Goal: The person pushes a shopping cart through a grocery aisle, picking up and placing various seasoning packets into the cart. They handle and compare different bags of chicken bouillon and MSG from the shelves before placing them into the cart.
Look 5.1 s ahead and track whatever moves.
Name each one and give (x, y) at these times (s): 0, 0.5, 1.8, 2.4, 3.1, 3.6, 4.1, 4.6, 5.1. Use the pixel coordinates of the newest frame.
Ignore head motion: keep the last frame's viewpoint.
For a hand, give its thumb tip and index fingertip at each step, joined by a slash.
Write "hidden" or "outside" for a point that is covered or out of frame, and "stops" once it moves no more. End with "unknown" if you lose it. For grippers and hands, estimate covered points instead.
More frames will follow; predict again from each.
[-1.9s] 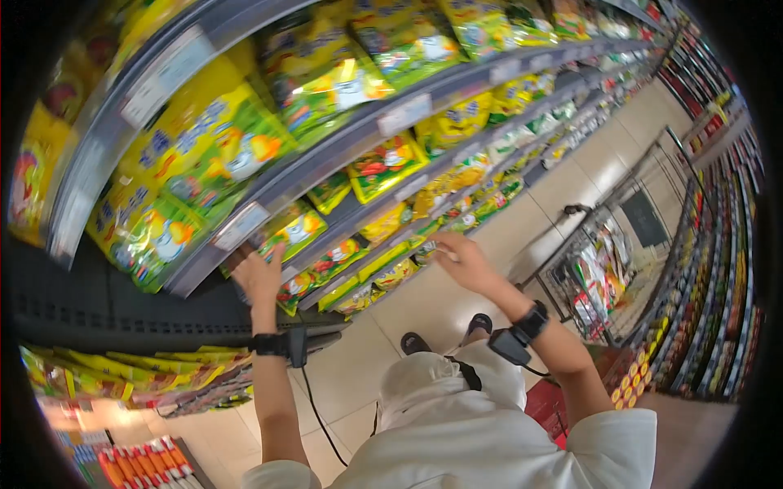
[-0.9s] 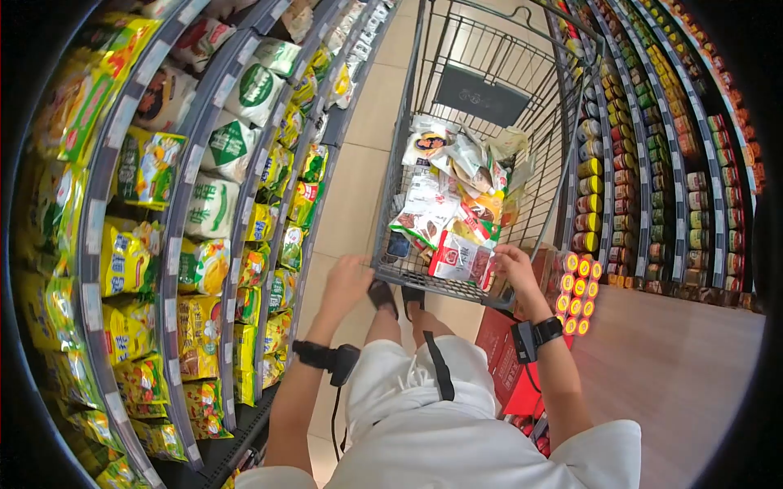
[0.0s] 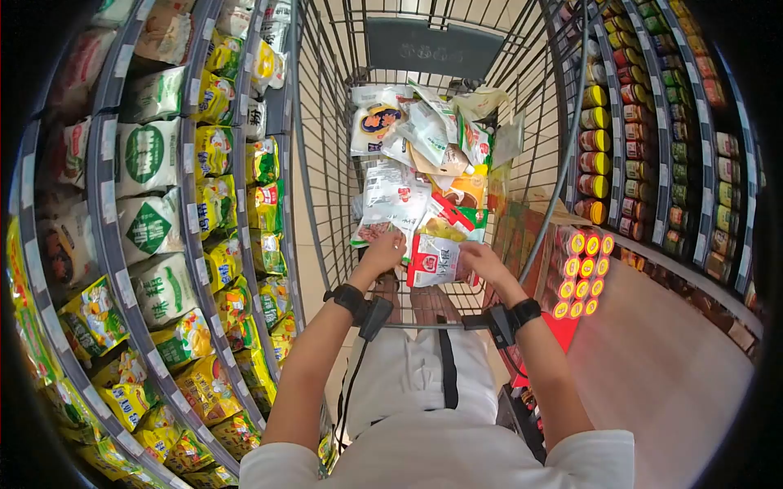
gray wire shopping cart: (428, 165) (428, 165) (428, 165) (428, 165) (428, 165) (428, 165) (428, 165) (429, 42) (447, 17)
beige mushroom seasoning spout pouch: (431, 163) (431, 163) (418, 181) (319, 288) (264, 435) (261, 401) (256, 370) (226, 308) (175, 207)
left hand: (405, 249)/(400, 244) (406, 173)/(395, 159) (406, 195)/(415, 184) (204, 329)/(209, 304) (294, 450)/(282, 429) (293, 424)/(280, 396) (283, 381)/(284, 359) (258, 328)/(253, 306) (210, 249)/(214, 224)
right hand: (461, 256)/(458, 250) (451, 170)/(465, 147) (469, 178)/(475, 156) (395, 286)/(398, 268) (344, 423)/(330, 396) (329, 396)/(304, 353) (350, 293)/(359, 269) (410, 248)/(413, 238) (420, 147)/(412, 144)

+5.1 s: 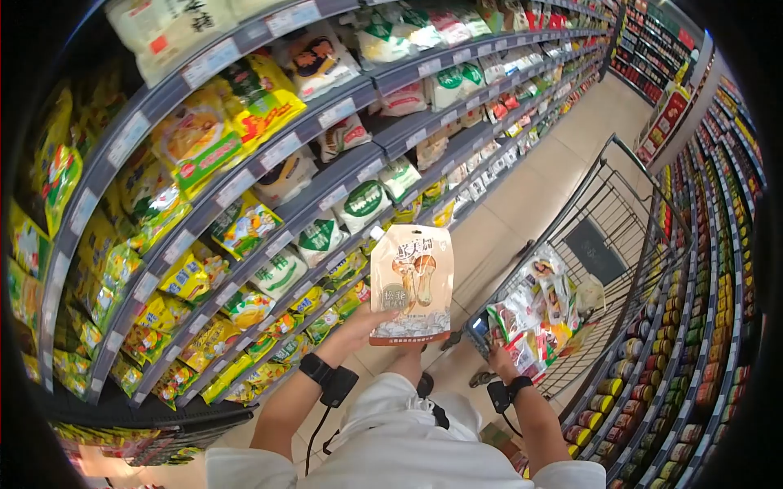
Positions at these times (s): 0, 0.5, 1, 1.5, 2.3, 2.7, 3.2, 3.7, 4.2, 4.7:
gray wire shopping cart: (563, 287) (581, 255) (590, 255) (578, 266) stops
beige mushroom seasoning spout pouch: (411, 284) (440, 205) (466, 184) (495, 164) (443, 156) (447, 148) (440, 147) stops
left hand: (397, 313)/(401, 303) (427, 223)/(430, 221) (459, 204)/(458, 198) (489, 188)/(484, 184) (438, 159)/(431, 167) (436, 154)/(433, 163) (420, 152)/(415, 153) (432, 150)/(430, 154) (447, 171)/(433, 168) (577, 232)/(576, 229)
right hand: (492, 355)/(489, 351) (518, 303)/(518, 298) (535, 286)/(532, 279) (508, 178)/(500, 175) (449, 149)/(445, 148) (455, 133)/(453, 131) (445, 127)/(442, 125) (444, 137)/(440, 133) (520, 153)/(515, 150) (600, 265)/(596, 265)

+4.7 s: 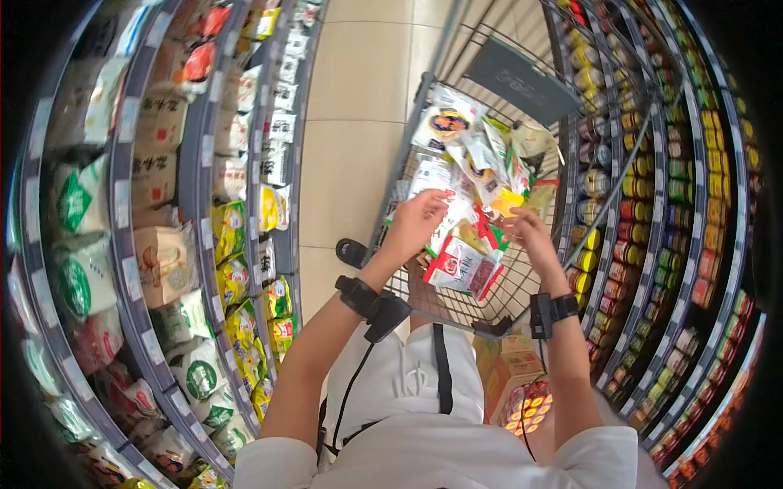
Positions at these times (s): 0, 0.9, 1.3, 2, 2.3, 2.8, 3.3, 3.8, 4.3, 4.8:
white and green meat starch packet: (438, 235) (414, 219) (430, 233) (473, 254) (474, 262) (394, 341) (426, 320) (353, 352) (334, 366) (437, 301)
clear white packet with barcode: (431, 177) (431, 177) (440, 189) (436, 175) stops
left hand: (442, 212)/(438, 198) (444, 241)/(438, 229) (421, 223)/(402, 194) (471, 275)/(466, 251) (463, 301)/(460, 275) (397, 367)/(395, 348) (414, 355)/(404, 323) (355, 375)/(344, 350) (329, 388)/(333, 373) (407, 318)/(397, 306)
right hand: (517, 220)/(511, 212) (471, 261)/(474, 247) (457, 232)/(465, 213) (493, 269)/(482, 254) (491, 288)/(480, 266) (427, 346)/(413, 313) (441, 318)/(437, 290) (378, 346)/(362, 319) (357, 362)/(344, 340) (452, 317)/(443, 292)

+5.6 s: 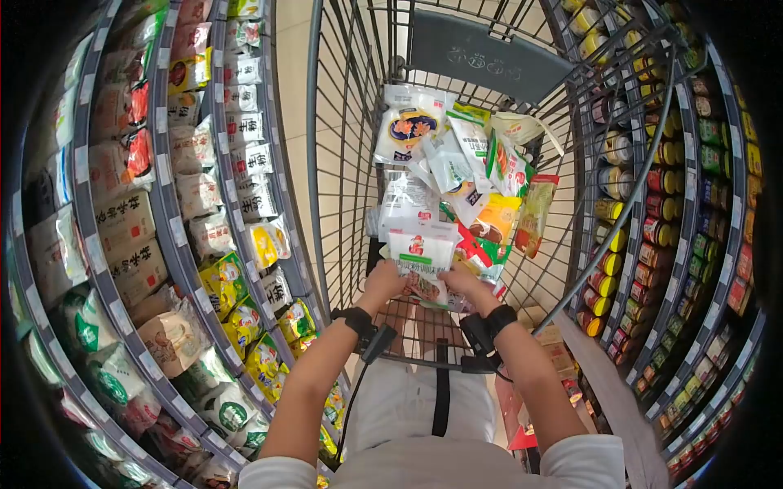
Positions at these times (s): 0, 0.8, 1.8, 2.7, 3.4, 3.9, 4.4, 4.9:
small white MSG spout pouch: (466, 198) (458, 220) (317, 391) outside outside outside outside outside
left hand: (405, 277)/(398, 265) (410, 201)/(405, 184) (317, 416)/(315, 388) outside outside outside outside outside
right hand: (436, 275)/(436, 270) (477, 247)/(474, 239) (323, 412)/(317, 377) outside outside outside outside outside

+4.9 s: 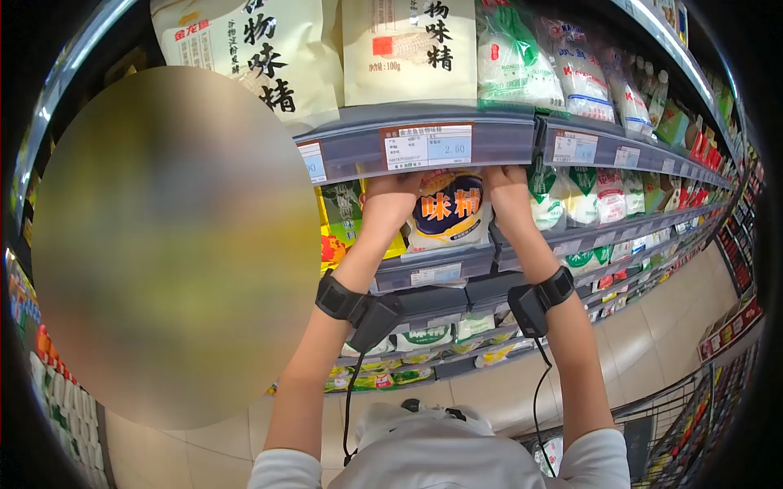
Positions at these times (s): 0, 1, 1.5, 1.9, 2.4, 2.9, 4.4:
large white MSG spout pouch: (597, 434) (597, 434) (597, 434) (597, 434) (595, 433) (599, 435) outside
left hand: (423, 162)/(417, 151) (605, 366)/(612, 354) (586, 462)/(583, 460) (581, 450)/(577, 446) (576, 437)/(574, 435) (590, 436)/(587, 435) outside/(477, 481)
right hand: (484, 158)/(478, 157) (585, 374)/(596, 359) (596, 482)/(595, 480) (592, 466)/(592, 463) (599, 443)/(602, 439) (606, 452)/(609, 448) (514, 484)/(510, 457)

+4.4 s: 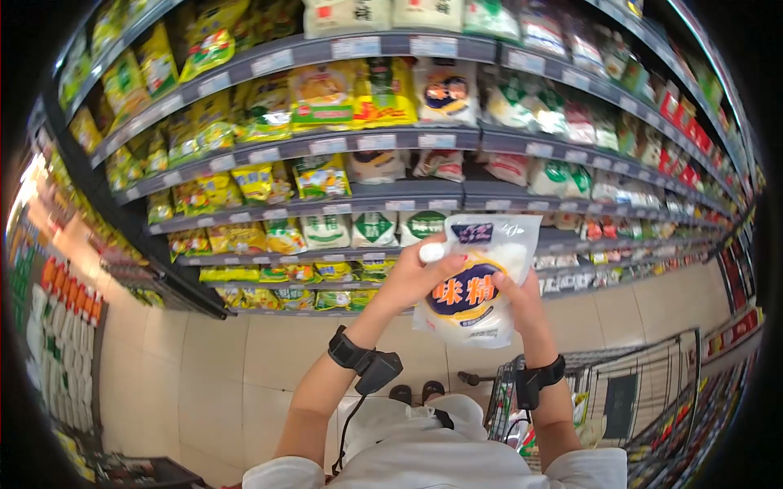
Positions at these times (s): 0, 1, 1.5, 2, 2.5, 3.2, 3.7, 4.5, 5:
large white MSG spout pouch: (470, 284) (460, 250) (409, 233) (366, 226) (366, 215) (401, 185) (386, 177) stops
left hand: (462, 256)/(464, 247) (432, 223)/(444, 232) (405, 240)/(401, 234) (361, 232)/(361, 228) (360, 219)/(360, 217) (392, 196)/(385, 182) (375, 168)/(368, 156) (376, 173)/(361, 163) (379, 187)/(363, 164)
right hand: (498, 274)/(493, 257) (483, 262)/(476, 249) (428, 237)/(423, 234) (392, 165)/(398, 154) (387, 166)/(392, 158) (411, 182)/(416, 168) (400, 161)/(401, 154) (394, 180)/(404, 160) (395, 182)/(401, 165)

